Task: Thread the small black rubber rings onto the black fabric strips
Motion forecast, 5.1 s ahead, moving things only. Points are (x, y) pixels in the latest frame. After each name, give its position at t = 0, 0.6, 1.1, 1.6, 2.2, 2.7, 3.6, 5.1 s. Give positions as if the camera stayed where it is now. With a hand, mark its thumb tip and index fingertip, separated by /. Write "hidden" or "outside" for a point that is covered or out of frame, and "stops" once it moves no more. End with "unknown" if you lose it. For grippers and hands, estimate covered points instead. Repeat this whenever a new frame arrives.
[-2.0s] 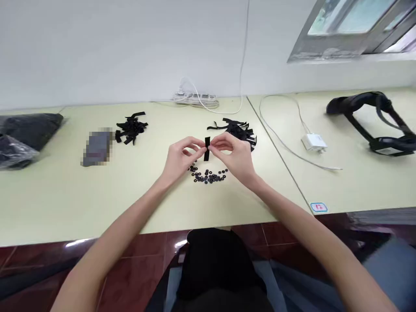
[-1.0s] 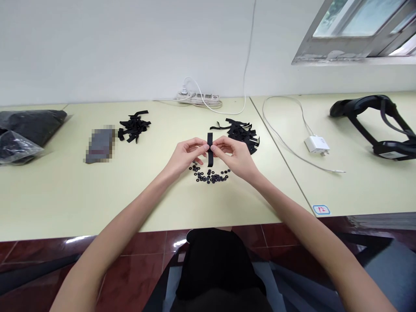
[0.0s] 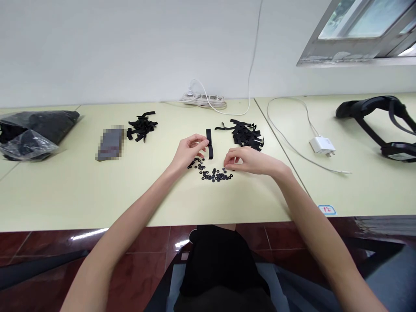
black fabric strip: (210, 144) (211, 145) (212, 146) (213, 148) (216, 149) (216, 150) (217, 151) (214, 142)
left hand: (211, 141)/(207, 145) (212, 143)/(209, 145) (215, 144)/(209, 147) (217, 146)/(211, 148) (221, 147)/(214, 149) (220, 146)/(215, 149) (220, 148)/(214, 152) (216, 144)/(213, 143)
right hand: (225, 167)/(226, 172) (216, 170)/(217, 174) (214, 169)/(215, 174) (214, 168)/(215, 175) (217, 148)/(217, 146) (215, 146)/(218, 146) (215, 148)/(220, 152) (220, 140)/(218, 142)

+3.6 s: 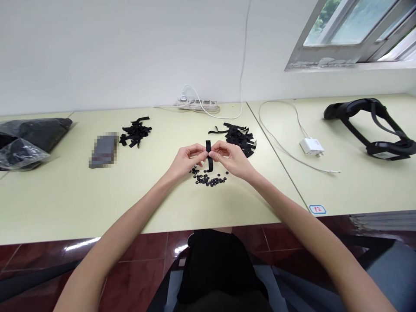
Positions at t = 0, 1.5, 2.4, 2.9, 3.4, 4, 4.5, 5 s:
black fabric strip: (209, 156) (207, 147) (206, 148) (208, 150) (209, 149) (208, 145) (207, 144) (151, 127)
left hand: (212, 153)/(208, 157) (208, 150)/(206, 148) (209, 151)/(205, 148) (209, 148)/(203, 150) (208, 148)/(202, 146) (206, 146)/(200, 145) (202, 143)/(196, 143) (151, 124)/(147, 129)
right hand: (207, 153)/(213, 157) (211, 145)/(210, 147) (211, 150)/(211, 147) (210, 152)/(213, 148) (212, 147)/(215, 146) (212, 144)/(214, 149) (216, 139)/(215, 148) (208, 166)/(205, 167)

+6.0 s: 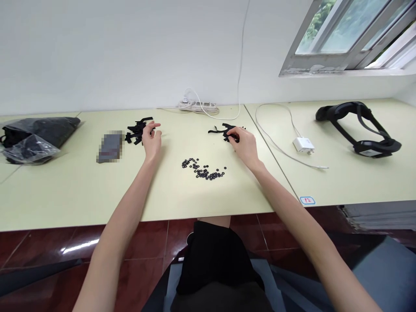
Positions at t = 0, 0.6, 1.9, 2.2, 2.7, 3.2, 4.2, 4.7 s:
black fabric strip: (231, 136) (234, 133) (207, 143) (205, 143) (211, 147) (197, 140) (204, 141) (208, 142)
left hand: (161, 134)/(160, 126) (166, 135)/(168, 130) (204, 143)/(201, 147) (205, 147)/(203, 145) (209, 153)/(207, 152) (199, 145)/(201, 140) (206, 148)/(207, 142) (208, 152)/(212, 142)
right hand: (231, 138)/(225, 136) (232, 134)/(233, 134) (214, 135)/(215, 143) (213, 139)/(213, 142) (212, 145)/(213, 143) (209, 160)/(208, 159) (208, 147)/(210, 146) (208, 147)/(209, 148)

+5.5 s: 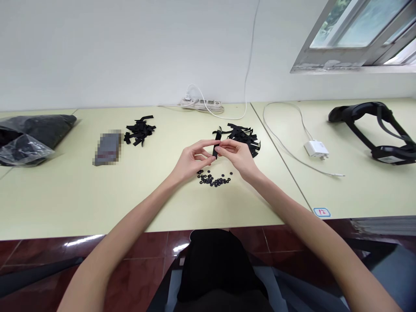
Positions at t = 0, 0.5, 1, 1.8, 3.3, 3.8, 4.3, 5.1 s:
black fabric strip: (217, 144) (216, 147) (213, 156) (215, 159) (206, 146) (207, 146) (212, 151) (213, 151)
left hand: (218, 158)/(220, 144) (215, 152)/(212, 151) (212, 152)/(211, 152) (216, 151)/(213, 156) (209, 146)/(203, 149) (210, 147)/(204, 149) (217, 152)/(211, 154) (217, 152)/(212, 154)
right hand: (214, 149)/(216, 148) (215, 150)/(216, 153) (217, 151)/(212, 153) (217, 153)/(211, 158) (207, 175)/(207, 179) (206, 172)/(208, 177) (213, 153)/(214, 153) (212, 153)/(216, 154)

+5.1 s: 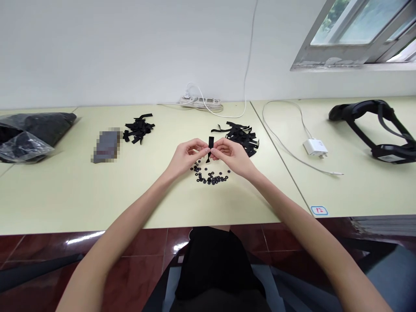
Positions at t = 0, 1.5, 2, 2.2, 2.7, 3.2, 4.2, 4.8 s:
left hand: (214, 150)/(209, 152) (210, 145)/(206, 150) (212, 148)/(207, 152) (215, 150)/(210, 152) (212, 148)/(209, 149) (211, 145)/(207, 147) (212, 148)/(209, 148) (205, 141)/(201, 142)
right hand: (209, 151)/(213, 153) (213, 151)/(210, 146) (211, 149)/(215, 152) (211, 149)/(215, 145) (210, 150)/(214, 154) (213, 147)/(215, 146) (213, 146)/(214, 145) (217, 142)/(216, 142)

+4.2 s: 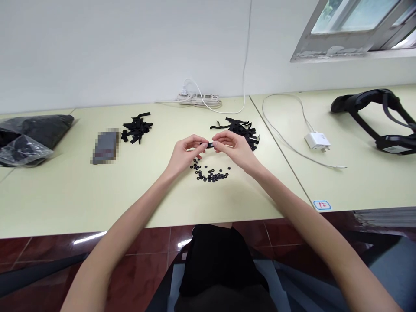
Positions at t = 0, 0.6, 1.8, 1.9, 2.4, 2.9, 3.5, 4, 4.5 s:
black fabric strip: (210, 145) (204, 139) (138, 123) hidden hidden hidden hidden hidden hidden
black fabric strip: hidden hidden hidden hidden (223, 138) (209, 144) (208, 142) (209, 148) (203, 144)
left hand: (211, 144)/(208, 145) (203, 138)/(200, 139) (129, 126)/(133, 120) (135, 124)/(137, 120) (173, 135)/(175, 129) (205, 144)/(205, 141) (204, 139)/(199, 143) (208, 152)/(210, 141) (203, 144)/(199, 148)
right hand: (211, 143)/(213, 142) (215, 139)/(215, 139) (221, 148)/(218, 142) (222, 147)/(220, 140) (225, 140)/(217, 138) (214, 143)/(213, 141) (211, 140)/(213, 148) (213, 146)/(210, 147) (214, 153)/(212, 154)

